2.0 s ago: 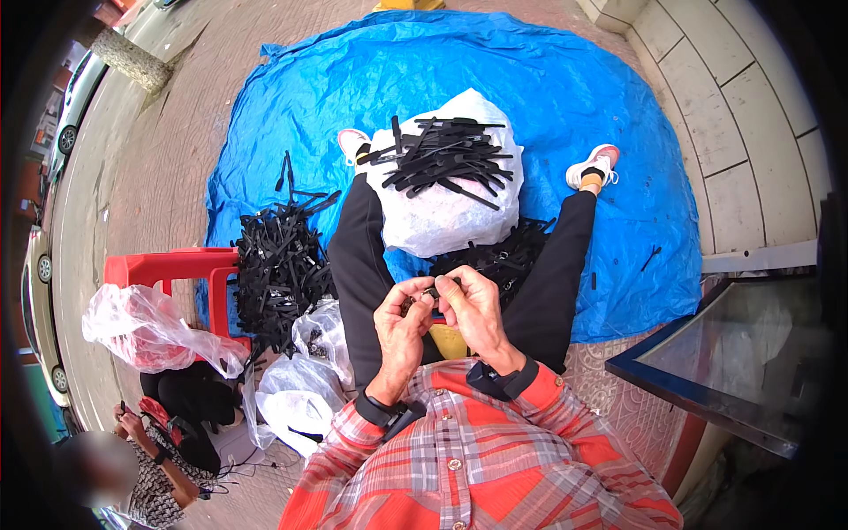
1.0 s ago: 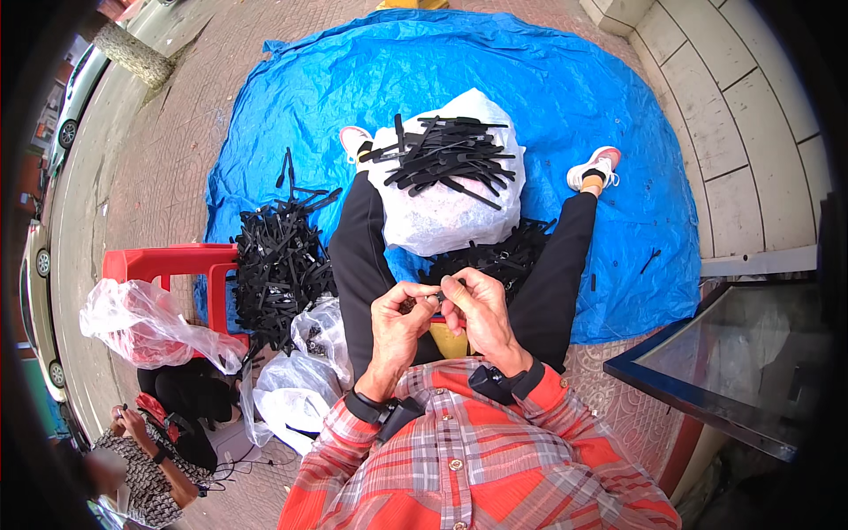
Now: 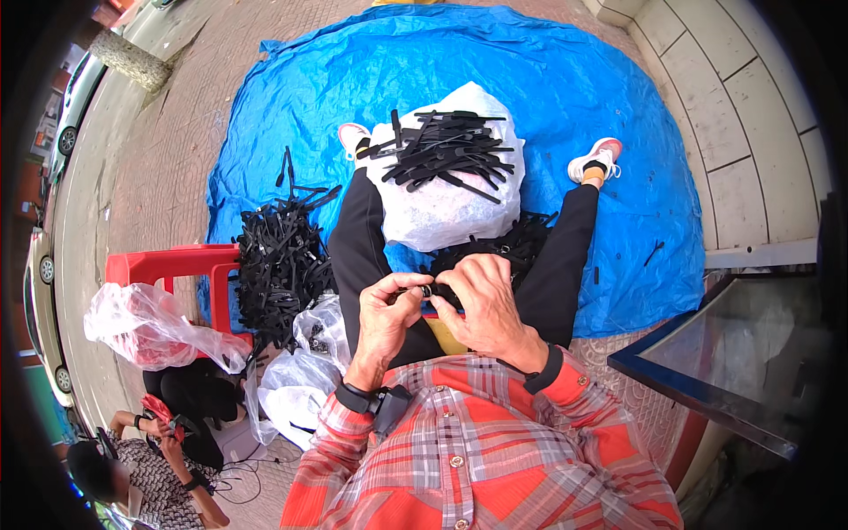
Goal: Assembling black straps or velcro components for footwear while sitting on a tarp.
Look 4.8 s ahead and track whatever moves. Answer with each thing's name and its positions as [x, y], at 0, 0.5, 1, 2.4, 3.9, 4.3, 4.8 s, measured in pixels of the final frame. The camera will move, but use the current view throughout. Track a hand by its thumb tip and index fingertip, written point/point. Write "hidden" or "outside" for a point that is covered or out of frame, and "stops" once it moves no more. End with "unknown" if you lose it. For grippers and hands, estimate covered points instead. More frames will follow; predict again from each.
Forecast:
black strap: [439, 290] [426, 292] [438, 304] [461, 292] hidden hidden hidden
black strap: hidden hidden hidden hidden [451, 299] [441, 301] [425, 290]
small metal buckle: [427, 290] [441, 296] [444, 306] hidden hidden hidden hidden
left hand: [418, 292]/[424, 280] [434, 302]/[432, 287] [447, 308]/[443, 293] [454, 282]/[451, 288] [436, 295]/[444, 276] [434, 307]/[435, 288] [441, 298]/[436, 287]
right hand: [445, 295]/[449, 275] [447, 295]/[440, 298] [450, 294]/[447, 301] [470, 286]/[472, 293] [468, 303]/[454, 297] [458, 300]/[455, 300] [450, 291]/[459, 274]

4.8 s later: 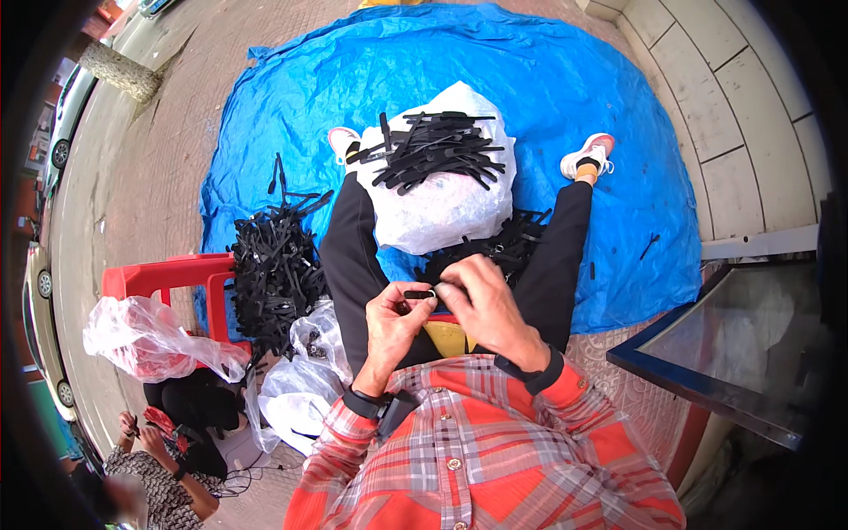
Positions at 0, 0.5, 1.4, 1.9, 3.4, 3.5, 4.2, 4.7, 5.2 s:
black strap: [417, 294] [435, 289] [436, 295] [427, 302] [431, 310] [436, 300] [448, 305] stops
small metal buckle: [432, 294] [434, 294] [438, 295] hidden hidden [451, 305] hidden hidden hidden
left hand: [434, 301]/[429, 290] [434, 294]/[429, 290] [430, 295]/[433, 287] [436, 300]/[436, 290] [439, 310]/[443, 301] [443, 310]/[442, 293] [448, 309]/[446, 299] [450, 315]/[448, 305] [459, 315]/[454, 306]
right hand: [443, 294]/[451, 277] [434, 282]/[442, 281] [443, 281]/[442, 292] [427, 313]/[431, 309] [447, 315]/[445, 295] [457, 306]/[453, 285] [456, 297]/[461, 293] [453, 304]/[457, 297] [451, 298]/[464, 303]

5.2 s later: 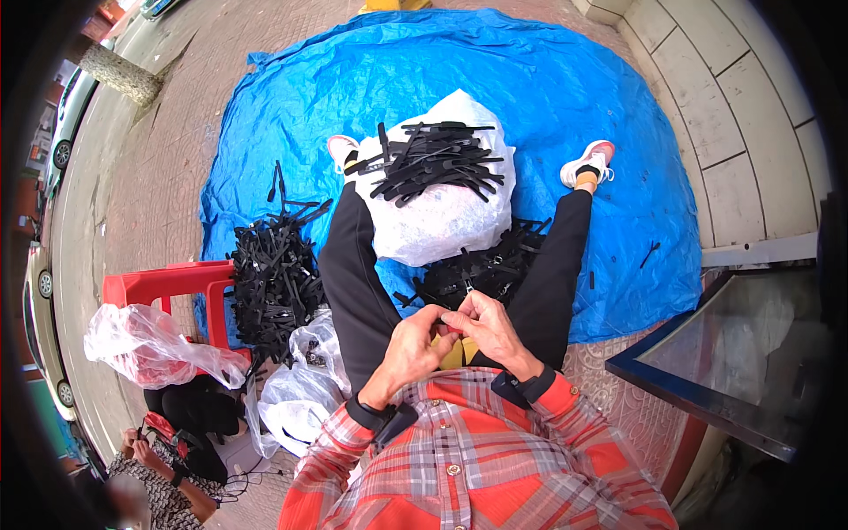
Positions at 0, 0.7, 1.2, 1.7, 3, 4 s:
black strap: [439, 325] [448, 297] [449, 296] hidden hidden hidden
black strap: hidden hidden hidden hidden [455, 296] [437, 326]
small metal buckle: hidden hidden hidden hidden [426, 309] [442, 329]
left hand: [455, 331]/[449, 321] [444, 293]/[443, 292] [442, 284]/[441, 299] [425, 307]/[435, 299] [419, 310]/[425, 300] [433, 327]/[437, 312]
right hand: [447, 315]/[459, 319] [456, 303]/[459, 306] [459, 300]/[469, 300] [498, 239]/[497, 234] [466, 311]/[460, 288] [457, 329]/[451, 325]

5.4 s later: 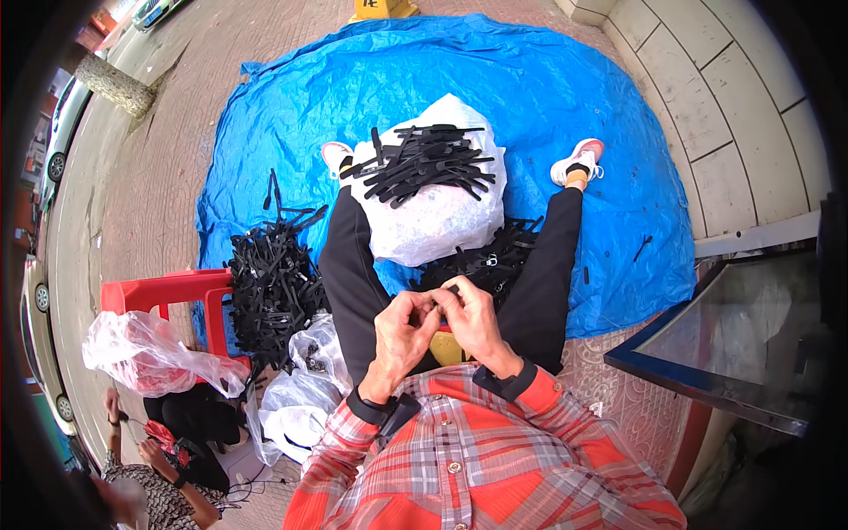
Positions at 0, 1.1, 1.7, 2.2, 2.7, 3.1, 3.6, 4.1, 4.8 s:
small metal buckle: hidden hidden [430, 290] [442, 307] [442, 309] [443, 311] [451, 307] hidden hidden
left hand: [436, 306]/[428, 299] [436, 301]/[439, 294] [418, 290]/[430, 277] [439, 308]/[438, 292] [442, 313]/[440, 302] [446, 320]/[443, 306] [446, 318]/[437, 292] [440, 295]/[432, 306] [412, 292]/[420, 286]
right hand: [437, 287]/[441, 293] [441, 292]/[444, 297] [445, 315]/[440, 288] [448, 303]/[447, 307] [445, 296]/[440, 305] [452, 306]/[451, 296] [455, 301]/[455, 317] [453, 298]/[457, 302] [454, 169]/[452, 164]

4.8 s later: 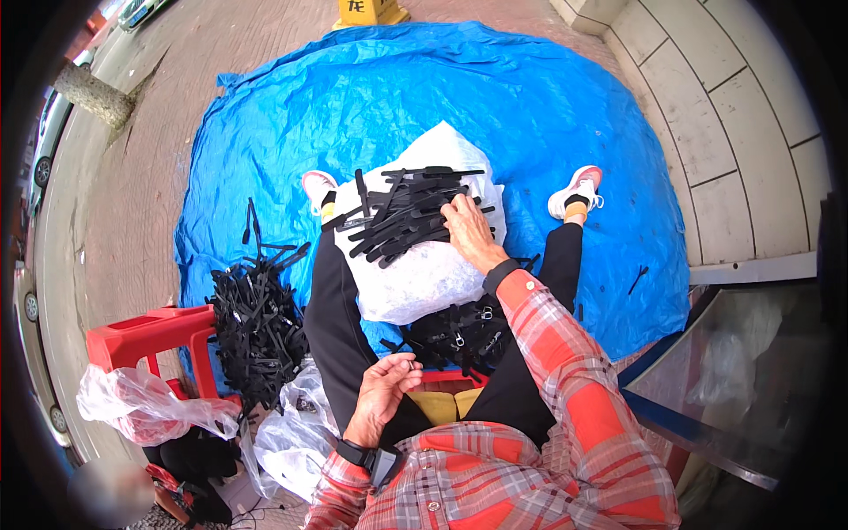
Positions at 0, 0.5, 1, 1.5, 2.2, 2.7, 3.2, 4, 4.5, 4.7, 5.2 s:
black strap: hidden [458, 247] [440, 386] [433, 397] [412, 402] [410, 390] [431, 380] [434, 389] stops
small metal buckle: [412, 366] [409, 364] [409, 380] [418, 389] [423, 404] [420, 387] [424, 387] [432, 388] hidden hidden hidden
left hand: [405, 363]/[412, 355] [405, 365]/[407, 352] [411, 386]/[412, 366] [411, 393]/[415, 380] [417, 411]/[420, 394] [422, 392]/[417, 377] [423, 387]/[418, 376] [429, 392]/[431, 378] stops
right hand: [448, 219]/[445, 213] [472, 253]/[465, 227] [450, 387]/[443, 381] [440, 396]/[431, 390] [435, 409]/[435, 409] [422, 399]/[433, 384] [421, 381]/[431, 377] [442, 373]/[440, 383] [438, 379]/[436, 388] stops

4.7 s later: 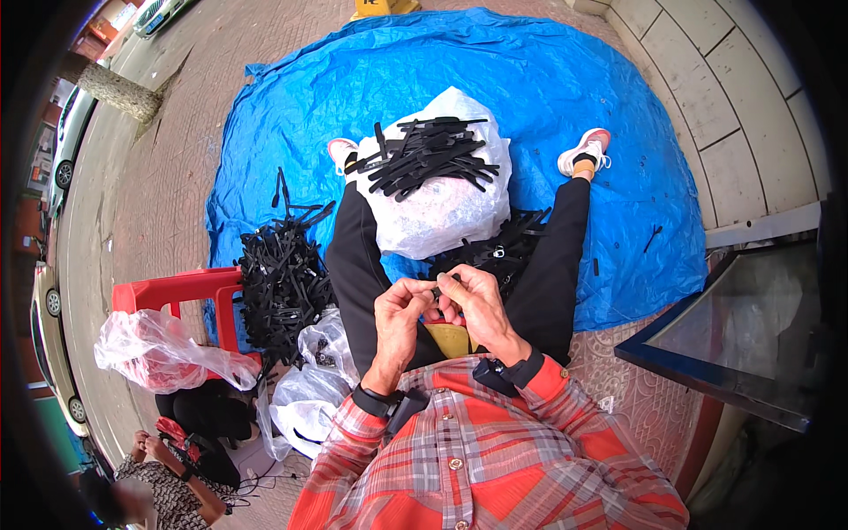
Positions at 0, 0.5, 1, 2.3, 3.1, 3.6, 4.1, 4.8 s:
black strap: [437, 294] [437, 292] hidden [423, 297] [447, 311] [437, 309] [427, 306] hidden
left hand: [427, 293]/[433, 286] [432, 288]/[435, 289] [427, 284]/[429, 279] [432, 308]/[432, 294] [445, 311]/[440, 298] [448, 322]/[443, 308] [430, 314]/[429, 300] [303, 355]/[302, 351]
right hand: [442, 276]/[442, 293] [441, 276]/[443, 291] [425, 297]/[431, 283] [439, 300]/[440, 297] [446, 297]/[446, 297] [442, 313]/[450, 324] [433, 292]/[441, 311] [511, 263]/[507, 257]

